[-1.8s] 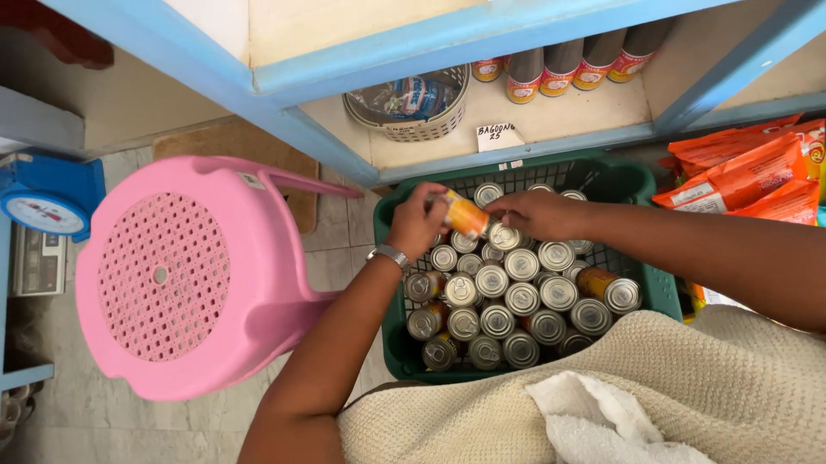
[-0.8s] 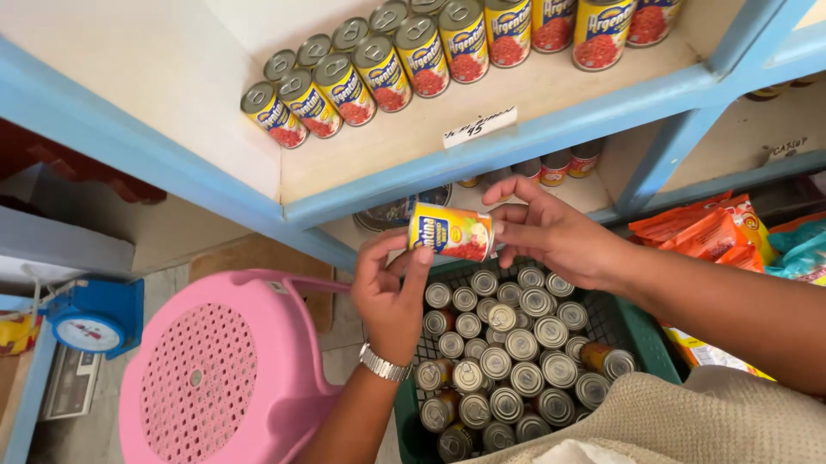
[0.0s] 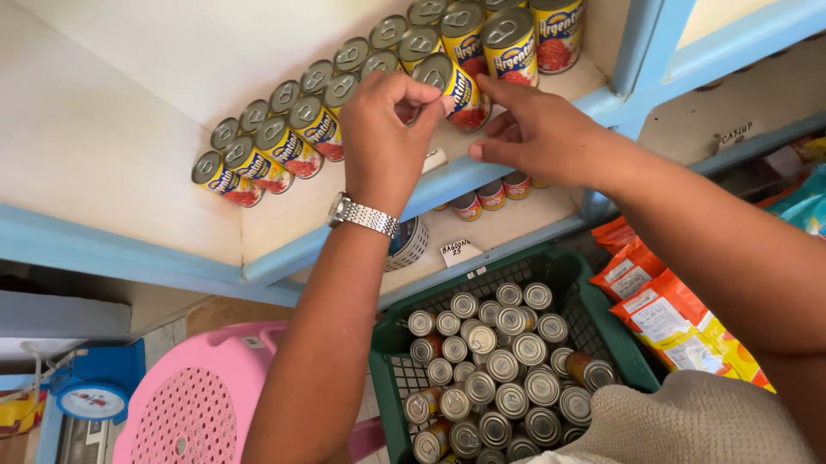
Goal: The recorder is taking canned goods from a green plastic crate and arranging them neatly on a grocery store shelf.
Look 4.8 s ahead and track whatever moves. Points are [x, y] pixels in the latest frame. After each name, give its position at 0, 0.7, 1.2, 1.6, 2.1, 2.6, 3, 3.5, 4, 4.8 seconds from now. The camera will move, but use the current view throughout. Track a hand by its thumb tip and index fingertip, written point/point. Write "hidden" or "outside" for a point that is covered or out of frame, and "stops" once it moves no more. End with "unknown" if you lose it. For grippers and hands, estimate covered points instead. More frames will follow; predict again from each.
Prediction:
yellow Argentina corned beef can: [453, 93] [468, 87] [471, 89] hidden hidden hidden hidden hidden hidden hidden
yellow Argentina corned beef can: [454, 403] [454, 403] [454, 403] [454, 403] [454, 403] [454, 403] [452, 374] [444, 358] [441, 349] [430, 310]
left hand: [449, 100]/[431, 97] [475, 86]/[463, 80] [475, 88]/[460, 76] [470, 165]/[445, 154] [425, 382]/[427, 356] [420, 413]/[425, 384] [455, 390]/[452, 363] [434, 350]/[435, 344] [448, 368]/[435, 342] [403, 309]/[406, 306]
right hand: [475, 158]/[480, 76] [485, 149]/[488, 85] [490, 146]/[489, 87] unknown

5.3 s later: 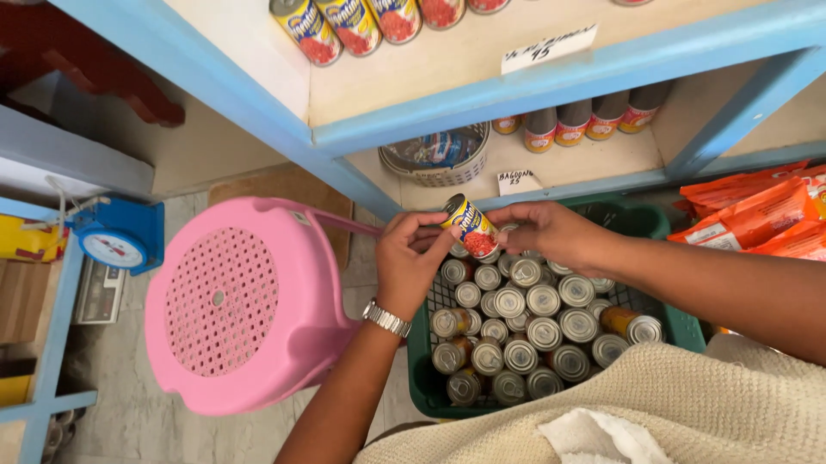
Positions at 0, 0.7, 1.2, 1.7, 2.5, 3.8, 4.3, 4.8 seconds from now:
yellow Argentina corned beef can: [471, 227] [546, 29] outside outside outside hidden hidden hidden
left hand: [454, 228]/[446, 218] [512, 73]/[496, 49] outside outside outside unknown
right hand: [502, 241]/[483, 226] [585, 107]/[577, 35] [626, 27]/outside [607, 51]/outside [581, 80]/[597, 18] [595, 82]/[603, 47] unknown

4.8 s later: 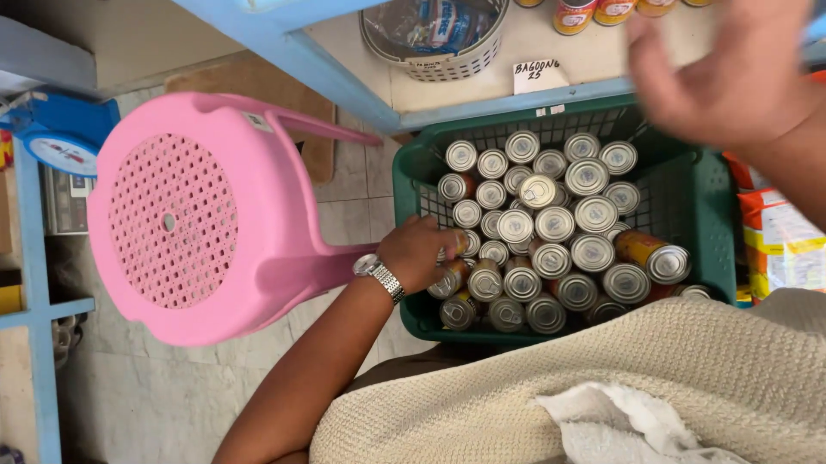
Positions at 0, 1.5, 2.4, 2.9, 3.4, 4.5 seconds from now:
yellow Argentina corned beef can: [449, 247] [454, 209] [450, 123] [435, 87] outside outside
left hand: [442, 276]/[448, 258] [451, 198]/[443, 186] [449, 163]/[448, 142] [430, 144]/[409, 149] outside outside

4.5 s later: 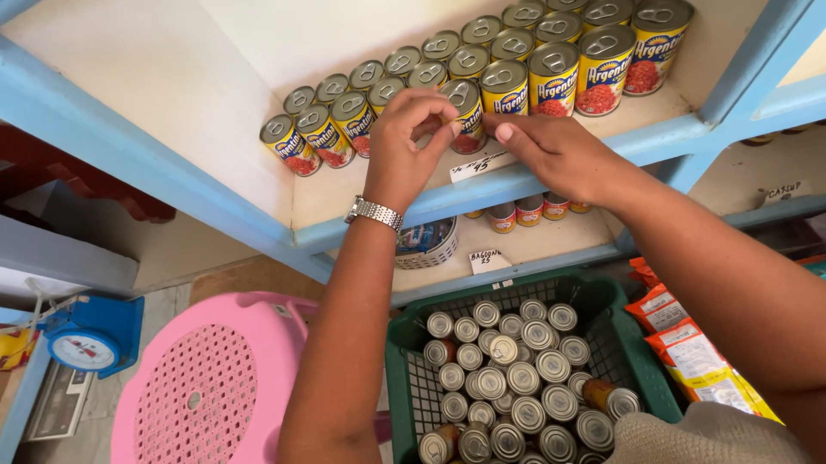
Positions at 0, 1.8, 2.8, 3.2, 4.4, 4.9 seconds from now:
yellow Argentina corned beef can: [439, 445] [439, 445] [454, 412] [457, 414] [453, 359] [447, 266]
left hand: [454, 124]/[449, 116] [453, 238]/[451, 232] [442, 418]/[456, 406] [447, 426]/[462, 405] [450, 345]/[444, 334] [439, 260]/[429, 243]
right hand: [500, 131]/[485, 119] [600, 185]/[600, 197] [490, 401]/[464, 408] [490, 416]/[471, 411] [485, 371]/[462, 341] [478, 259]/[456, 242]

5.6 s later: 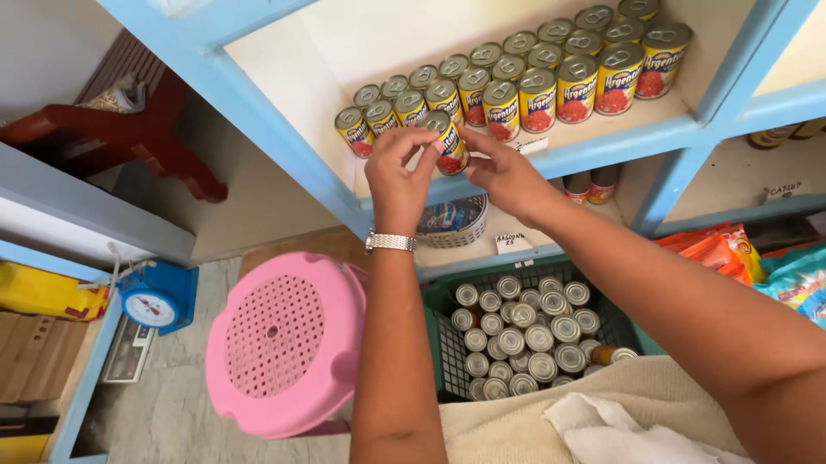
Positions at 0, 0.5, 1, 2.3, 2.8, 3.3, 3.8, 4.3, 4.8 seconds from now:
yellow Argentina corned beef can: [444, 142] [441, 132] [442, 120] [448, 117] hidden hidden hidden hidden hidden
yellow Argentina corned beef can: hidden hidden hidden hidden hidden hidden [491, 363] [479, 325] [471, 305]
left hand: [440, 145]/[434, 134] [440, 137]/[437, 130] [440, 124]/[435, 116] [446, 137]/[438, 104] [444, 151]/[431, 119] [459, 292]/[466, 279] [490, 391]/[500, 369] [478, 334]/[473, 319] [458, 293]/[455, 300]
right hand: [467, 174]/[458, 126] [440, 186]/[455, 135] [433, 215]/[439, 156] [446, 203]/[445, 157] [459, 215]/[442, 171] [508, 305]/[473, 279] [537, 368]/[510, 367] [523, 357]/[498, 349] [502, 319]/[491, 316]

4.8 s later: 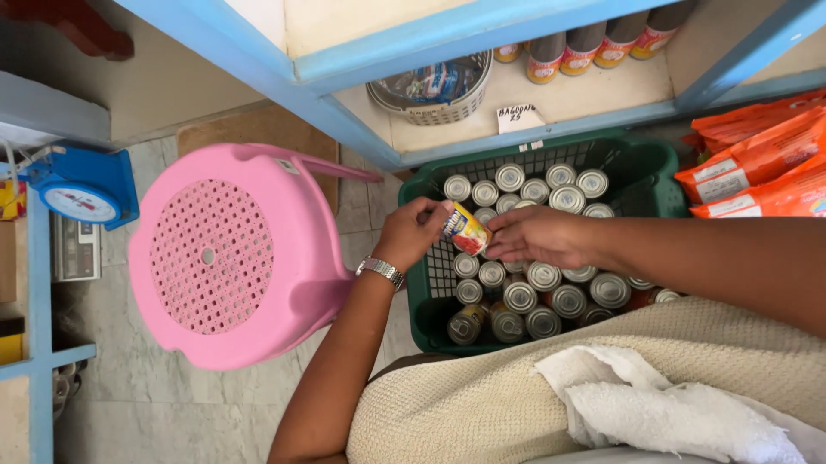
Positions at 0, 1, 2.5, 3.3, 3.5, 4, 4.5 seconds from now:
yellow Argentina corned beef can: [465, 229] [469, 178] outside outside outside outside outside
left hand: [450, 208]/[446, 214] [445, 181]/[441, 168] outside outside outside outside outside
right hand: [502, 237]/[488, 230] [510, 200]/[494, 178] [412, 121]/outside [431, 118]/[407, 23] [434, 119]/[414, 30] [438, 117]/[417, 32] [458, 103]/[426, 39]

